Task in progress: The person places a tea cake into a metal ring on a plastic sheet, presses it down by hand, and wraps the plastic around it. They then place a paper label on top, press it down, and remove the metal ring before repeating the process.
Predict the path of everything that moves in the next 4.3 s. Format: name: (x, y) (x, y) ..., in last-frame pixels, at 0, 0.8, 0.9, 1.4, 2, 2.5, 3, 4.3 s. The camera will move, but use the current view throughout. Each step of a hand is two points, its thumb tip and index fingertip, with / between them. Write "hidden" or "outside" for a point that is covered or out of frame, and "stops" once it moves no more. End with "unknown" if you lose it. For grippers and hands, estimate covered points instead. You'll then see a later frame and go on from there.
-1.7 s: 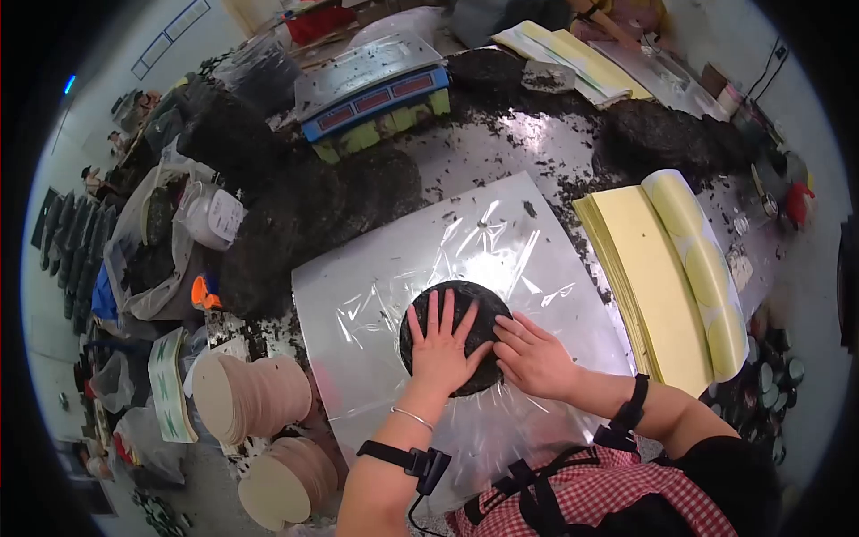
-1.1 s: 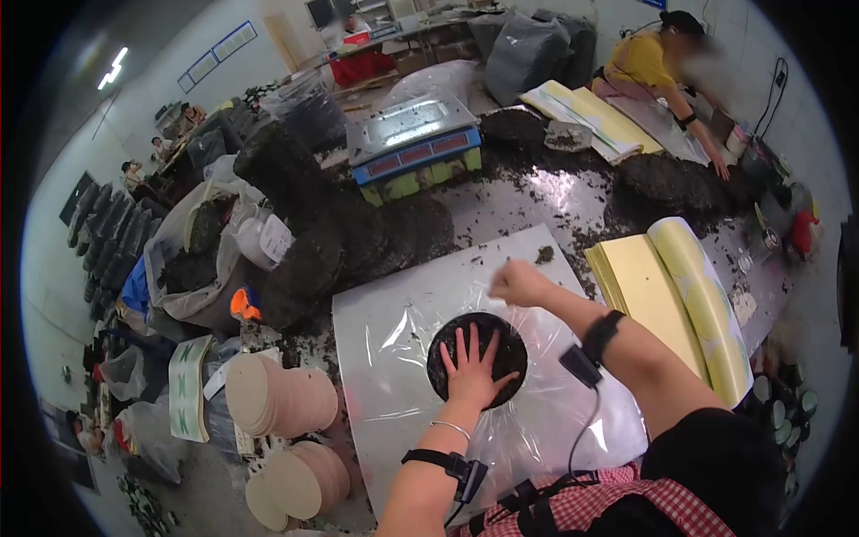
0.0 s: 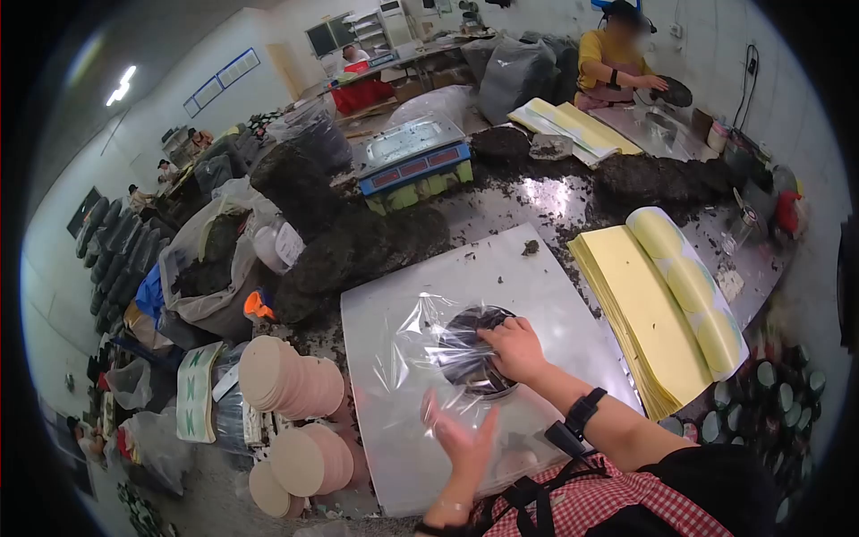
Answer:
dark round tea cake: (481, 350) (494, 343) (484, 337) (493, 342) (489, 347) (489, 350) (481, 344) (488, 366)
metal ring mold: (482, 356) (497, 363) (488, 359) (485, 359) (482, 355) (482, 355) (482, 355) (553, 353)
clear plastic wrapping sheet: (450, 352) (483, 351) (486, 349) (488, 349) (474, 349) (475, 354) (481, 350) (487, 368)
round green and white label: hidden hidden hidden hidden (732, 336) (725, 332) (495, 332) (485, 361)
yellow label backing sheet: (687, 290) (687, 290) (687, 290) (687, 290) (659, 313) (646, 306) stops
left hand: (493, 409)/(447, 392) (480, 341)/(467, 312) (484, 357)/(485, 333) (489, 355)/(477, 322) (488, 355)/(475, 326) (489, 359)/(479, 324) (500, 359)/(486, 328) (483, 349)/(508, 312)
right hand: (491, 361)/(483, 314) (496, 365)/(485, 345) (494, 348)/(500, 325) (517, 352)/(503, 319) (668, 408)/(674, 383) (732, 347)/(731, 350) (519, 383)/(515, 334) (494, 411)/(470, 394)

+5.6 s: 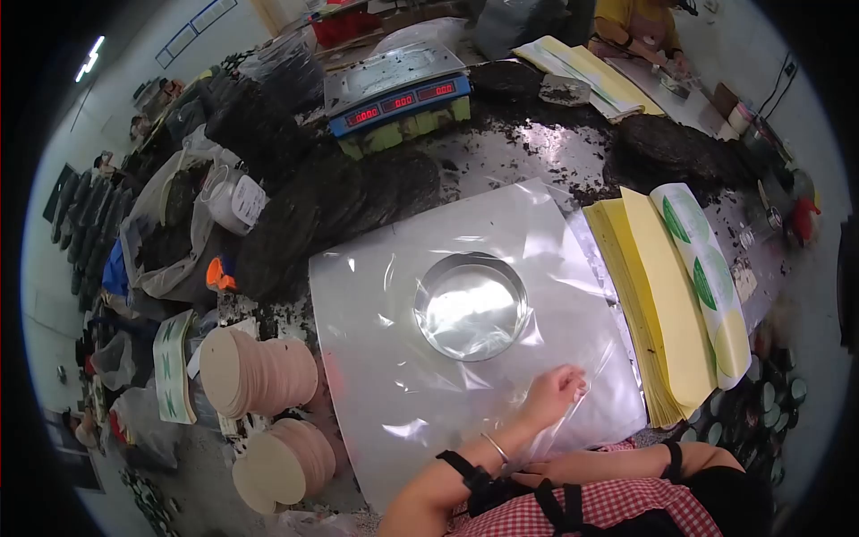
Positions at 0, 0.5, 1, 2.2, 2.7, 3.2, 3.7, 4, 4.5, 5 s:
clear plastic wrapping sheet: (483, 322) (469, 344) stops
beige cardboard disc: (274, 467) (274, 467) (273, 465) (253, 477) hidden hidden hidden hidden hidden hidden
dark round tea cake: hidden hidden (268, 229) (319, 245) (480, 368) (474, 361) (461, 360) (458, 358) hidden hidden
dark round tea cake: hidden hidden (279, 228) (279, 228) (279, 228) (279, 228) (279, 228) (264, 243) (480, 363) (489, 371)
left hand: (591, 380)/(592, 367) (475, 400)/(415, 368) (313, 473)/(267, 470) (300, 503)/(270, 493) (436, 420)/(400, 393) (486, 394)/(452, 326) (463, 359)/(458, 318) (466, 357)/(456, 320) (320, 384)/(314, 355) (512, 377)/(507, 332)
right hand: (542, 485)/(516, 479) (527, 370)/(536, 317) (657, 313)/(656, 300) (420, 238)/(344, 246) (526, 405)/(487, 397) (502, 395)/(470, 333) (367, 262)/(356, 252) (293, 225)/(274, 217) (535, 400)/(502, 392) (534, 422)/(523, 390)

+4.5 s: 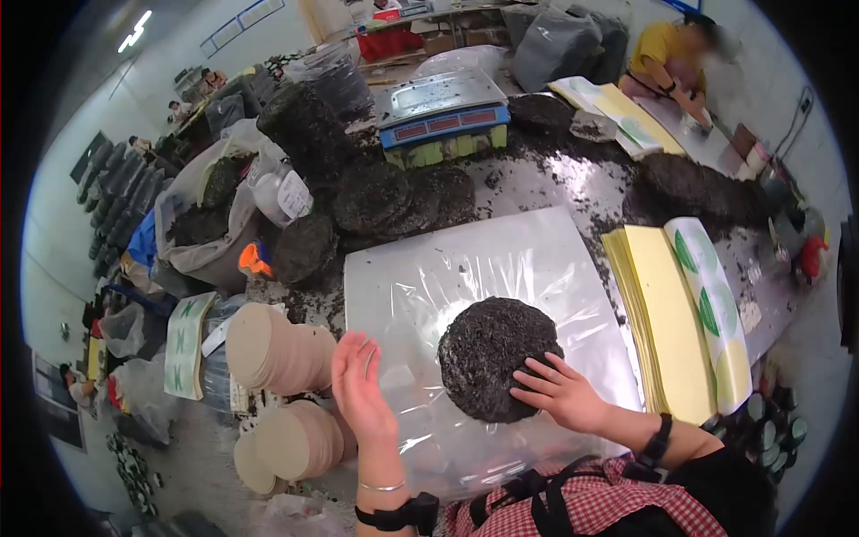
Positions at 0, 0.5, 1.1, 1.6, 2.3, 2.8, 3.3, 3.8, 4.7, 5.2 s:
clear plastic wrapping sheet: (486, 352) (486, 352) (486, 352) (492, 351) (492, 366) (488, 338) (491, 340) (481, 353) (469, 350) (461, 350)
dark round tea cake: (499, 358) (507, 367) (499, 364) (495, 355) (513, 379) (503, 362) (492, 358) (497, 338) (505, 362) (506, 364)
left hand: (353, 358)/(350, 333) (526, 380)/(525, 337) (529, 391)/(518, 336) (514, 385)/(512, 329) (527, 475)/(521, 437) (511, 390)/(499, 368) (504, 339)/(484, 341) (483, 338)/(460, 303) (491, 362)/(497, 332) (497, 364)/(497, 323)
right hand: (545, 399)/(517, 387) (543, 419)/(535, 389) (546, 400)/(540, 387) (542, 241)/(546, 252) (543, 448)/(520, 429) (510, 412)/(518, 394) (524, 326)/(514, 290) (494, 374)/(483, 345) (587, 229)/(638, 126) (499, 385)/(497, 375)

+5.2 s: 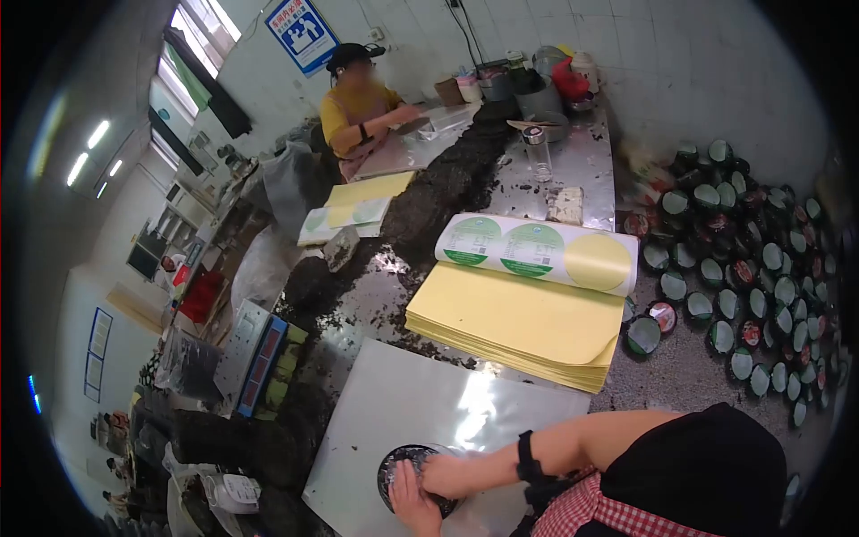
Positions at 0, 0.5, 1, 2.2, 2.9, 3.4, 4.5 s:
metal ring mold: (420, 483) (420, 483) (420, 483) (432, 503) (555, 408) (688, 378) (409, 480)
clear plastic wrapping sheet: (416, 483) (420, 479) (416, 483) (428, 506) hidden hidden hidden
dark round tea cake: (416, 483) (416, 474) (398, 485) (405, 520) hidden hidden hidden
round green and white label: (532, 250) (532, 249) (499, 301) (427, 504) hidden hidden hidden
clear plastic wrapping sheet: hidden hidden (433, 467) (433, 467) (433, 467) (450, 455) (439, 464)
left hand: (419, 485)/(388, 467) (427, 487)/(415, 465) (427, 484)/(396, 467) (399, 521)/(393, 513) (547, 455)/(531, 435) (532, 405)/(528, 413) outside
right hand: (437, 492)/(433, 486) (533, 279)/(521, 269) (519, 359)/(502, 333) (438, 534)/(408, 524) (611, 435)/(613, 452) (672, 336)/(662, 364) (539, 454)/(506, 440)

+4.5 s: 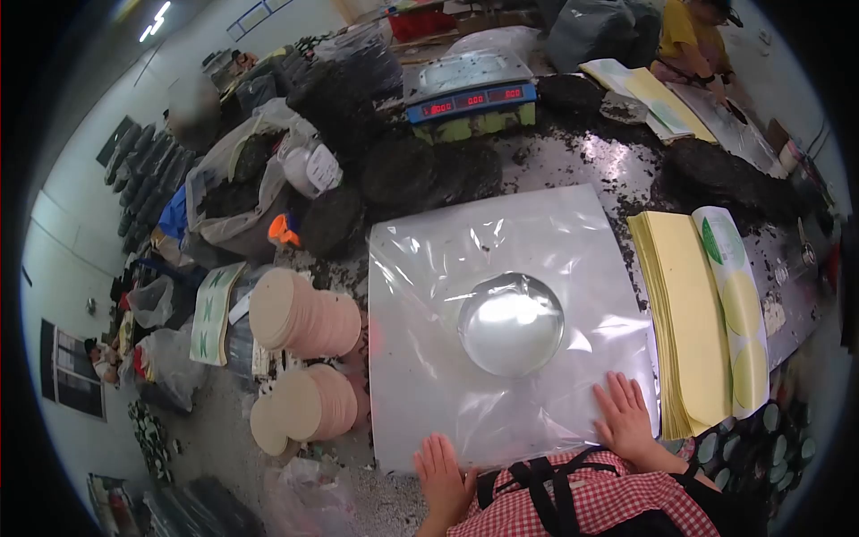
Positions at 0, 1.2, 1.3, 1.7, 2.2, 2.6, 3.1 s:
beige cardboard disc: (295, 404) (290, 398) (288, 399) (512, 329) hidden hidden hidden
dark round tea cake: (397, 170) (403, 169) (408, 165) (503, 227) (512, 326) (515, 325) (503, 313)
left hand: (471, 464)/(444, 438) (305, 408)/(297, 407) (283, 415)/(268, 407) (522, 360)/(526, 339) (510, 362)/(498, 287) (496, 316)/(472, 269) (475, 332)/(456, 301)
right hand: (597, 425)/(599, 387) (432, 178)/(399, 164) (447, 177)/(409, 159) (581, 260)/(537, 237) (533, 361)/(508, 299) (536, 286)/(527, 264) (421, 173)/(387, 164)

